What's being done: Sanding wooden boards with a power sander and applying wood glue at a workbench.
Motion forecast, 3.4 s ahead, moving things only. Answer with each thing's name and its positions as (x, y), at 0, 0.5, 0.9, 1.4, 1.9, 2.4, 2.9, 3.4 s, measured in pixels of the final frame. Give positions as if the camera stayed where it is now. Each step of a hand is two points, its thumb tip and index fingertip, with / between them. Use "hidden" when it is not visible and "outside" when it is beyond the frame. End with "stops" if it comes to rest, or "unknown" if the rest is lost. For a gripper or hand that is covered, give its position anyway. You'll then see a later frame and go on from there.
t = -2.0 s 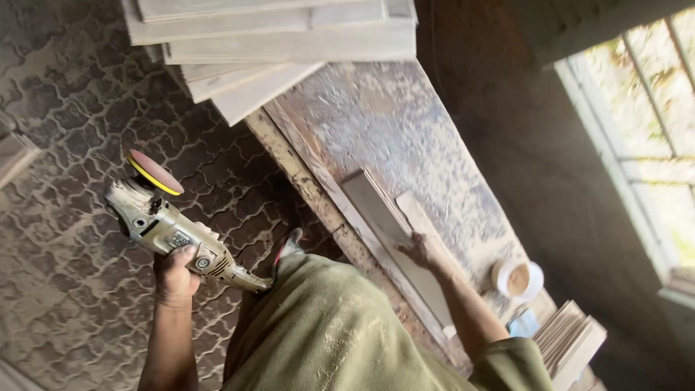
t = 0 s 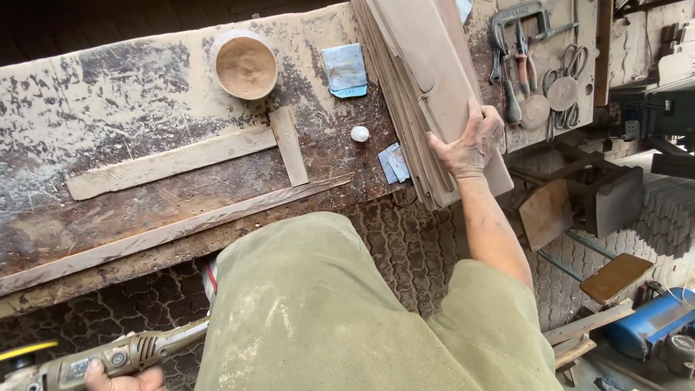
power sander with yellow-rimmed disc: (85, 367) outside outside outside outside outside stops
small bunch of notched wooden boards: (443, 87) (239, 211) (208, 217) (208, 217) (208, 217) (208, 217) (192, 211) (180, 227)
left hand: (90, 364)/(108, 353) outside/(136, 380) outside outside outside (12, 300)/outside (110, 276)/(90, 279) (47, 265)/(49, 271)
right hand: (423, 131)/(467, 97) (280, 233)/(258, 196) (185, 358)/(155, 337) outside (176, 336)/(169, 303) (292, 225)/(304, 209) (242, 207)/(241, 184) (294, 178)/(313, 165)

